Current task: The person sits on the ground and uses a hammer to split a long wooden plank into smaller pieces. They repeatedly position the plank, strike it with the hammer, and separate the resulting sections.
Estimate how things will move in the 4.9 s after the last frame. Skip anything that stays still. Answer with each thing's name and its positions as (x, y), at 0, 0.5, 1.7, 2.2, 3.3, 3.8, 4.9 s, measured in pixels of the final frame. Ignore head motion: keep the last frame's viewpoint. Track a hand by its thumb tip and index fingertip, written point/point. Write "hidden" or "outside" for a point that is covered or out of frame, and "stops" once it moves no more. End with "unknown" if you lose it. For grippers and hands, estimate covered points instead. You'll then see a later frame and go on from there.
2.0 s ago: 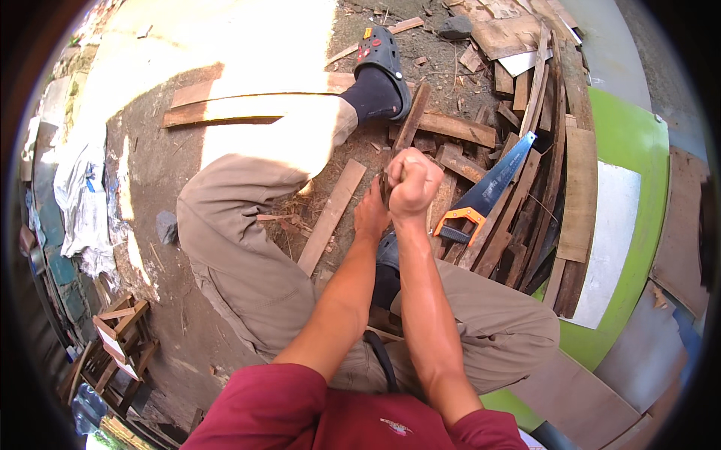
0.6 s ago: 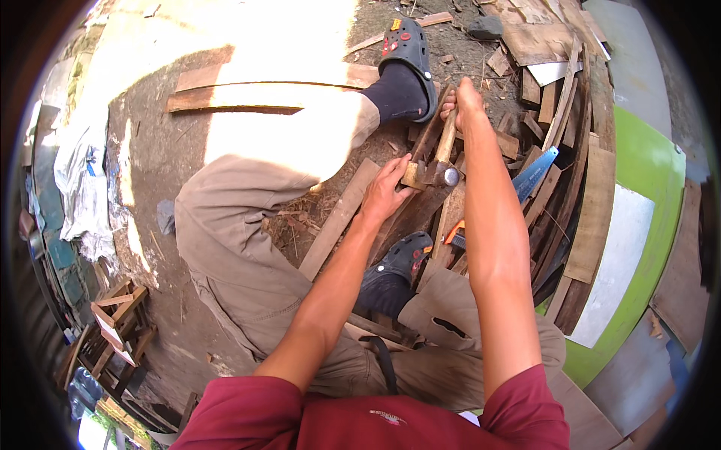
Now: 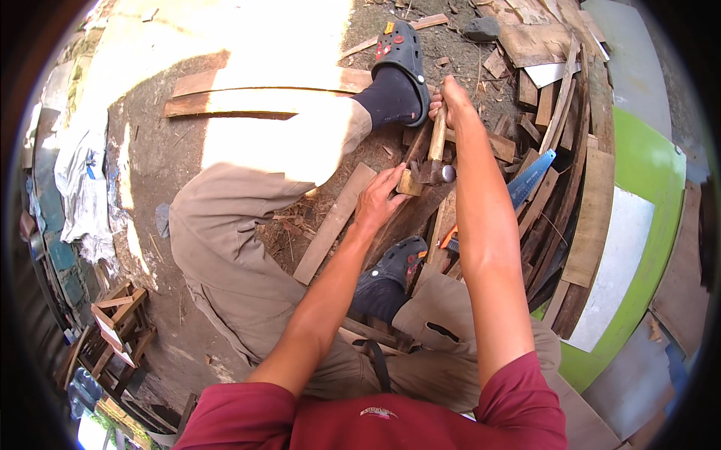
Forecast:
claw hammer with wooden handle: (436, 147) (434, 159) (449, 148) (441, 162) (461, 329) (424, 356) (459, 307)
long dark grooved wooden plank: (401, 182) (399, 186) (403, 191) (401, 192) (404, 211) (398, 233) (385, 203)
small pale wooden block: (409, 182) (402, 179) (407, 175) (407, 175) (412, 200) (413, 209) (425, 192)
left hand: (405, 198)/(404, 163) (403, 197)/(398, 161) (405, 208)/(388, 179) (402, 207)/(388, 182) (421, 205)/(428, 206) (418, 256)/(420, 252) (408, 184)/(387, 152)
right hand: (446, 79)/(440, 90) (486, 97)/(469, 110) (482, 91)/(473, 100) (489, 106)/(477, 116) (536, 363)/(512, 363) (477, 354)/(458, 362) (491, 307)/(479, 314)

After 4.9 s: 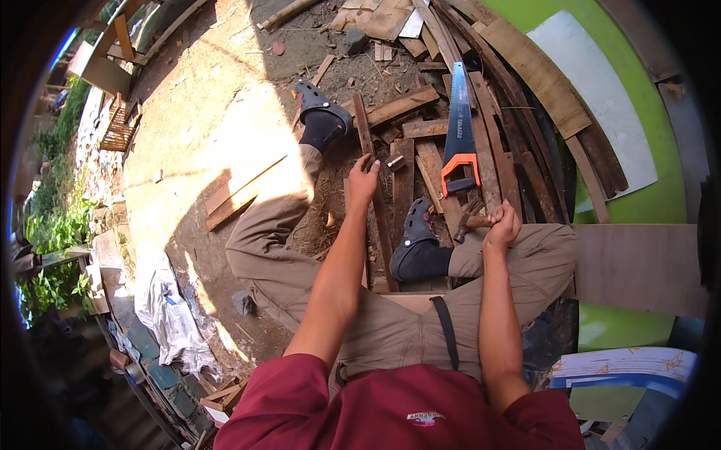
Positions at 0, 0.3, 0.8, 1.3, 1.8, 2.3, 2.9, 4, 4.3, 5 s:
claw hammer with wooden handle: (479, 222) (476, 217) (474, 220) (479, 226) (480, 227) (474, 225) (468, 220) (392, 232) (391, 211) (481, 206)
long dark grooved wooden plank: (374, 189) (372, 185) (371, 174) (364, 185) (373, 184) (379, 176) (315, 152) (350, 167) (347, 165) (255, 191)
left hand: (379, 165)/(356, 158) (384, 189)/(368, 185) (380, 183)/(375, 172) (362, 163)/(356, 166) (377, 157)/(357, 158) (385, 148)/(373, 148) (298, 127)/(317, 133) (332, 165)/(343, 144) (326, 160)/(346, 146) (187, 199)/(215, 169)
right hand: (506, 201)/(501, 215) (501, 198)/(496, 212) (498, 205)/(492, 221) (502, 211)/(496, 229) (503, 213)/(497, 231) (495, 210)/(490, 228) (491, 201)/(484, 221) (487, 3)/(489, 133) outside/(460, 91) (500, 157)/(496, 186)

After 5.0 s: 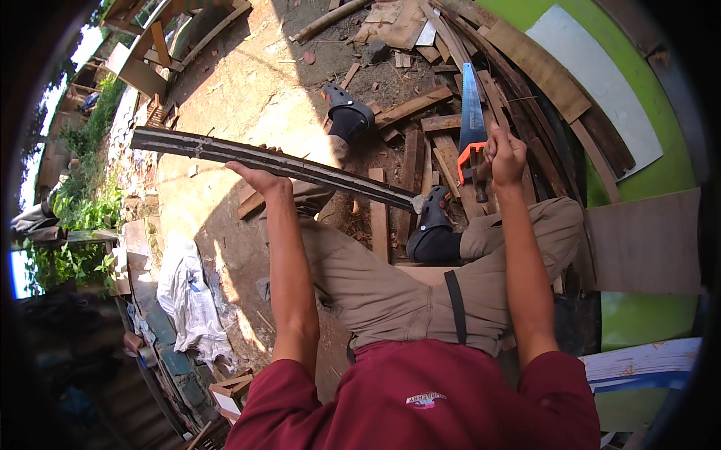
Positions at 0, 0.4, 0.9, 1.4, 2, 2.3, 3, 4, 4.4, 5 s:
claw hammer with wooden handle: (484, 171) (502, 188) (435, 195) (393, 176) (366, 91) (364, 99) (398, 151) (409, 170) stops
long dark grooved wooden plank: (287, 168) (288, 182) (296, 141) (352, 144) (356, 136) (345, 130) (347, 125) (333, 142) (348, 134) (346, 135)
left hand: (227, 169)/(254, 147) (229, 201)/(249, 170) (274, 153)/(314, 127) (336, 160)/(360, 140) (348, 151)/(366, 155) (336, 141)/(354, 155) (319, 124)/(354, 119) (304, 147)/(350, 134) (321, 141)/(364, 133) (318, 143)/(365, 132)
right hand: (496, 125)/(496, 151) (528, 164)/(521, 185) (501, 203)/(491, 225) (474, 175)/(470, 214) outside/(475, 5) (509, 39)/(484, 89) (469, 151)/(466, 175) (481, 152)/(469, 179) (483, 170)/(469, 190) (467, 176)/(463, 195)

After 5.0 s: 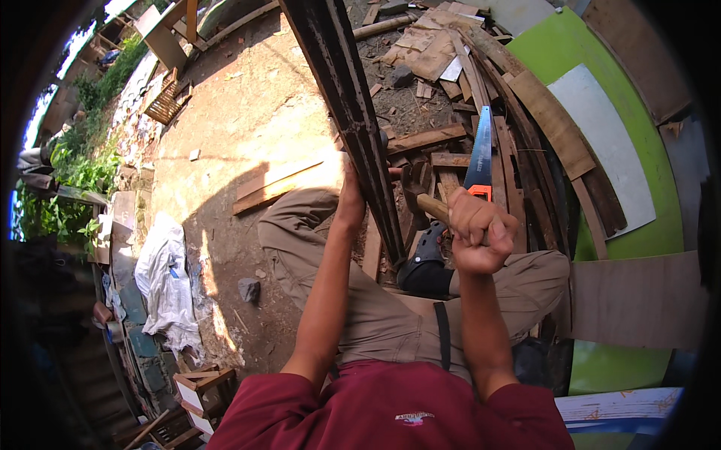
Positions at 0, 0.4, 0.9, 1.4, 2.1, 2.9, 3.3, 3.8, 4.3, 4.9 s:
claw hammer with wooden handle: (435, 208) (430, 206) (427, 213) (438, 233) (438, 166) (437, 176) (420, 167) (413, 163) (461, 216) (449, 213)
long dark grooved wooden plank: (370, 157) (375, 159) (354, 164) (339, 161) (390, 154) (385, 153) (376, 154) (373, 151) (344, 158) (355, 160)
left hand: (342, 160)/(387, 158) (346, 158)/(390, 159) (328, 166)/(377, 164) (314, 163)/(359, 159) (364, 163)/(395, 166) (361, 163)/(392, 173) (357, 165)/(387, 171) (348, 156)/(379, 154) (319, 161)/(368, 162) (338, 159)/(379, 169)
right hand: (486, 225)/(477, 240) (475, 227)/(466, 238) (462, 254)/(459, 260) (429, 171)/(442, 205) (501, 51)/(502, 130) (530, 114)/(515, 171) (519, 106)/(503, 161) (521, 175)/(497, 201) (473, 183)/(474, 207) (513, 196)/(501, 232)

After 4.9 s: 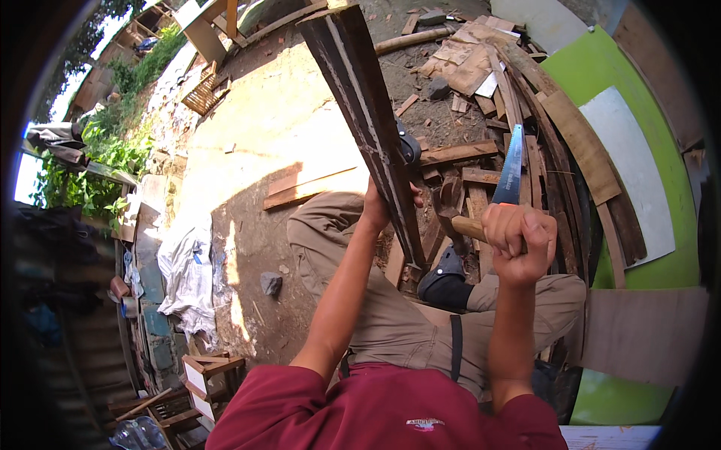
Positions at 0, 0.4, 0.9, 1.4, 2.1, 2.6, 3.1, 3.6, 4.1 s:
claw hammer with wooden handle: (470, 227) (463, 213) (449, 220) (465, 186) (446, 195) (457, 193) (440, 202) (429, 223) (452, 216)
long dark grooved wooden plank: (386, 169) (401, 172) (406, 168) (412, 165) (399, 160) (403, 158) (411, 165) (420, 161) (383, 157)
left hand: (370, 167)/(409, 179) (388, 168)/(405, 163) (387, 167)/(411, 160) (391, 167)/(405, 154) (379, 161)/(407, 165) (390, 158)/(416, 162) (386, 156)/(415, 156) (389, 177)/(403, 174) (369, 173)/(398, 189)
right hand: (531, 215)/(518, 250) (567, 211)/(540, 249) (537, 196)/(515, 234) (575, 113)/(556, 161) (551, 183)/(530, 208) (555, 183)/(532, 214) (541, 189)/(517, 223) (479, 247)/(468, 264) (508, 201)/(494, 231)

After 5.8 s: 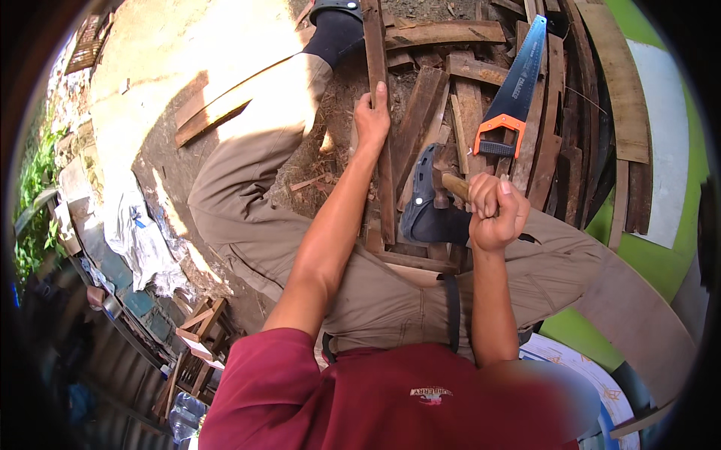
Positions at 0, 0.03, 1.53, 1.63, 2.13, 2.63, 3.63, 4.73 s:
claw hammer with wooden handle: (455, 186) (455, 184) (466, 217) (460, 220) (452, 242) (410, 249) (425, 215) (491, 208)
long dark grooved wooden plank: (380, 107) (380, 108) (409, 116) (403, 118) (406, 123) (403, 112) stops
short flat light-brown slat: (354, 141) (354, 141) (354, 141) (354, 141) (354, 141) (366, 136) (328, 155) (328, 155)
left hand: (383, 85)/(382, 99) (385, 86)/(383, 100) (410, 109)/(401, 125) (410, 114)/(400, 125) (408, 120)/(401, 122) (373, 136)/(352, 123) (368, 147)/(364, 148) (453, 128)/(450, 126)
right hand: (505, 184)/(492, 213) (505, 181)/(492, 211) (511, 212)/(495, 241) (506, 213)/(492, 241) (488, 239)/(473, 266) (451, 244)/(445, 273) (464, 206)/(458, 238) (543, 211)/(526, 240)

